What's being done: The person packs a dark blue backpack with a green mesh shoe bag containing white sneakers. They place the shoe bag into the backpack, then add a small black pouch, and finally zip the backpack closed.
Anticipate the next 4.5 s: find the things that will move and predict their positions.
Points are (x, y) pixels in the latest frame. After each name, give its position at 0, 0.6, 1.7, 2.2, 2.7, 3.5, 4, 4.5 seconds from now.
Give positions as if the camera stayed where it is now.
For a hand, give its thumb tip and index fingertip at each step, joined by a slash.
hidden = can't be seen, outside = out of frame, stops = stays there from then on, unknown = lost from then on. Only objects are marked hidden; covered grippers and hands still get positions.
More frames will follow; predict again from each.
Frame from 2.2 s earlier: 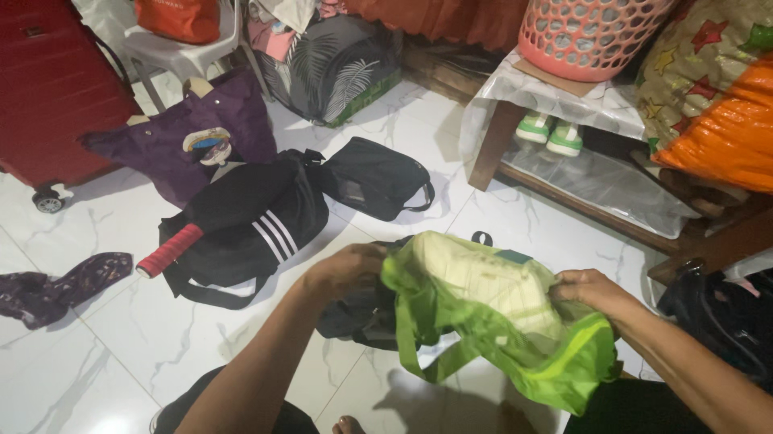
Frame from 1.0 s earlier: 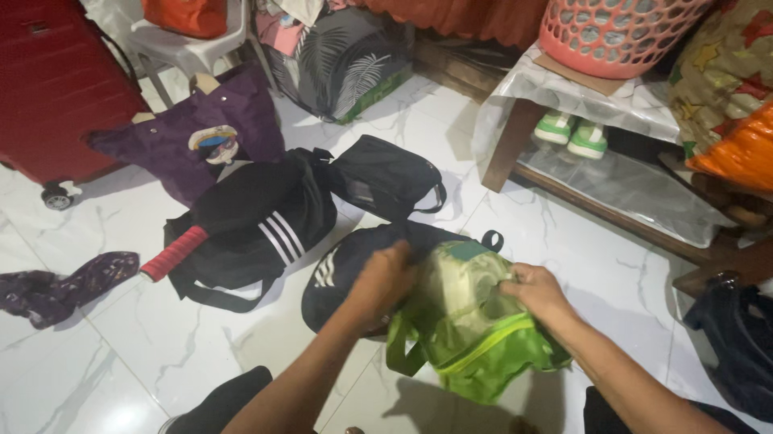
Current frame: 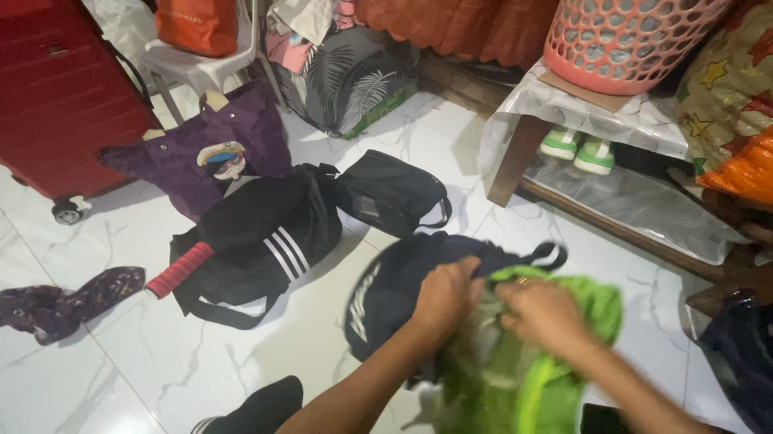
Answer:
green mesh shoe bag with white sneakers: (522, 356) (518, 338) (468, 319) (464, 281) (423, 263) (430, 262) (465, 287) (505, 301)
dark blue drawstring backpack with white stripes: (405, 299) (425, 338) (411, 325) (417, 320) (400, 308) (418, 281) (441, 303) (460, 298)
left hand: (479, 279)/(473, 266) (457, 262)/(452, 265) (402, 310)/(387, 312) (411, 287)/(412, 290) (344, 262)/(345, 267) (341, 230)/(342, 229) (379, 244)/(388, 247) (410, 242)/(415, 246)
right hand: (508, 319)/(503, 297) (484, 301)/(485, 297) (455, 276)/(466, 264) (456, 235)/(461, 234) (485, 253)/(485, 239) (526, 189)/(531, 198) (492, 220)/(496, 205) (440, 288)/(445, 274)

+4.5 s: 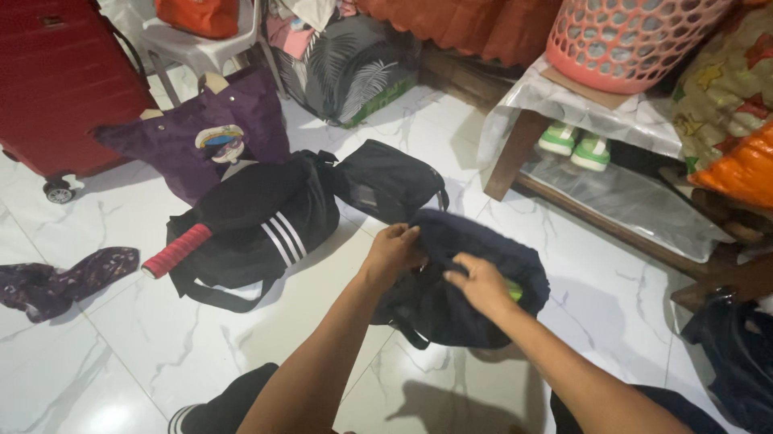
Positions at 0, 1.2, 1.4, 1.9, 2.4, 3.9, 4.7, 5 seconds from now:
green mesh shoe bag with white sneakers: (510, 291) (483, 267) (470, 271) (465, 252) (457, 275) hidden hidden hidden
dark blue drawstring backpack with white stripes: (465, 287) (460, 278) (450, 279) (437, 269) (429, 286) (446, 280) (454, 271) (455, 276)
left hand: (417, 230)/(421, 234) (431, 237)/(432, 235) (409, 226)/(410, 226) (327, 204)/(333, 195) (310, 213)/(318, 207) (431, 259)/(421, 200) (458, 281)/(437, 253) (432, 235)/(429, 234)
right hand: (445, 276)/(451, 263) (505, 267)/(518, 252) (509, 275)/(514, 272) (653, 202)/(655, 211) (713, 208)/(711, 205) (521, 209)/(512, 194) (526, 204)/(517, 188) (542, 208)/(532, 193)

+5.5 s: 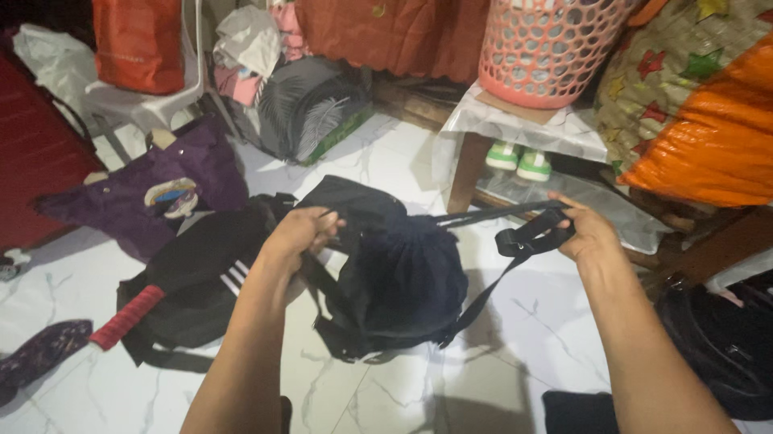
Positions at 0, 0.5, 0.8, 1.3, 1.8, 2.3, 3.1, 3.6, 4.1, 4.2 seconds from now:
dark blue drawstring backpack with white stripes: (399, 287) (397, 288) (361, 284) (433, 314) (434, 299) (434, 290) (417, 294) (469, 278) (470, 255) (482, 257)
left hand: (335, 214)/(341, 224) (385, 187)/(394, 194) (409, 176)/(417, 174) (455, 202)/(461, 202) (414, 266)/(399, 198) (415, 225)/(409, 210) (404, 207)/(414, 192) (432, 210)/(423, 178) (475, 81)/(477, 81) (485, 72)/(486, 77)
right hand: (559, 210)/(549, 195) (506, 210)/(523, 180) (399, 286)/(429, 242) (444, 233)/(441, 221) (476, 220)/(480, 200) (488, 211)/(491, 187) (466, 216)/(471, 206) (519, 181)/(525, 163) (569, 63)/(592, 30) (593, 34)/(607, 2)

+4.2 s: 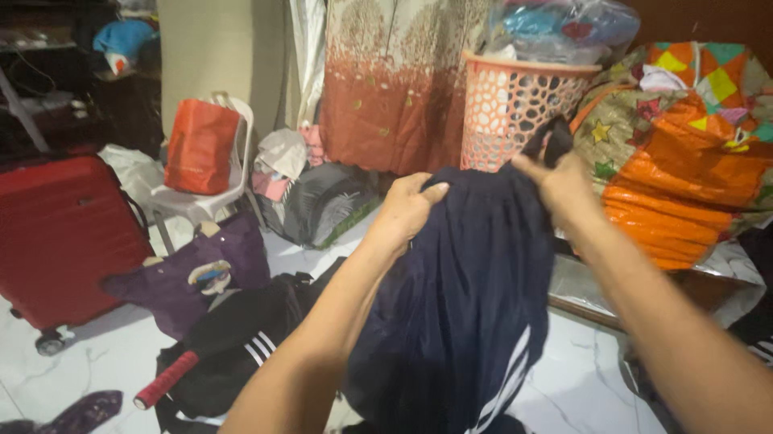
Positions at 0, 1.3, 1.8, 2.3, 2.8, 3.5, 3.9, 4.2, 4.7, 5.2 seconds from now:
dark blue drawstring backpack with white stripes: (457, 307) (472, 328) (481, 338) (477, 349) (469, 350) (479, 367) (539, 223) (534, 275) (497, 340) (493, 357)
left hand: (446, 184)/(449, 187) (442, 236)/(450, 223) (459, 240)/(468, 228) (424, 255)/(429, 227) (397, 236)/(398, 238) (512, 262)/(508, 241) outside/(539, 15) (417, 42)/(427, 54) (428, 177)/(421, 195) (465, 197)/(468, 213)
right hand: (510, 163)/(517, 146) (542, 190)/(541, 196) (498, 266)/(474, 214) (524, 275)/(503, 255) (568, 210)/(563, 224) (564, 210)/(553, 198) (631, 380)/(624, 371) (625, 374)/(615, 369) (628, 382)/(613, 382) (524, 307)/(542, 277)

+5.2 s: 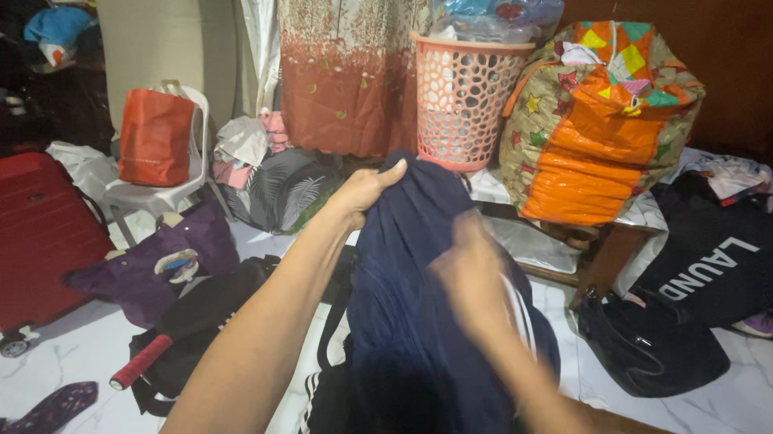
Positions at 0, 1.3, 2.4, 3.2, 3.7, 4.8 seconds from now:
dark blue drawstring backpack with white stripes: (435, 307) (418, 258) (431, 273) (434, 282) (433, 283) (413, 272)
left hand: (401, 168)/(408, 184) (374, 138)/(379, 157) (407, 148)/(401, 168) (403, 156)/(401, 173) (401, 158)/(400, 173) (374, 145)/(389, 118)
right hand: (456, 260)/(469, 233) (441, 339)/(455, 289) (479, 365)/(500, 341) (440, 232)/(436, 227) (453, 237)/(451, 241) (484, 234)/(483, 209)

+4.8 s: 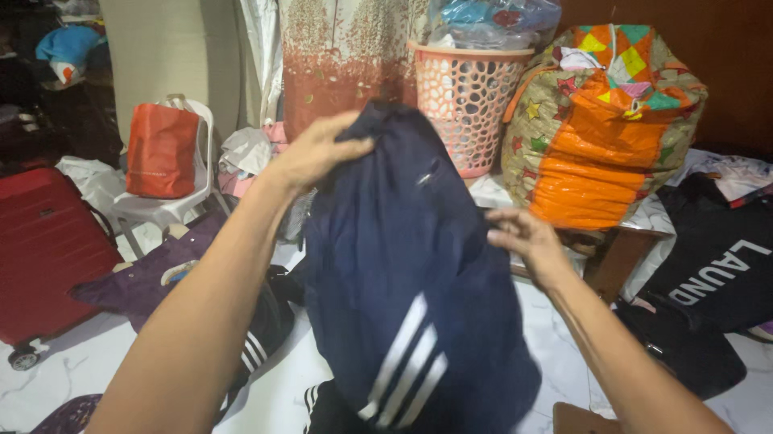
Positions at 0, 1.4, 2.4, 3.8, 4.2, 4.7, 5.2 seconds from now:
dark blue drawstring backpack with white stripes: (417, 277) (411, 327) (367, 277) (284, 353) (282, 369) (288, 360) (286, 350)
left hand: (377, 151)/(391, 123) (425, 172)/(422, 172) (346, 108)/(338, 115) (277, 281)/(272, 286) (309, 324)/(289, 301) (294, 329)/(276, 318) (292, 326)/(272, 320)
right hand: (487, 239)/(486, 214) (421, 269)/(405, 249) (442, 332)/(460, 291) (335, 331)/(343, 301) (313, 341)/(316, 324) (360, 299)/(359, 299) (389, 303)/(383, 292)

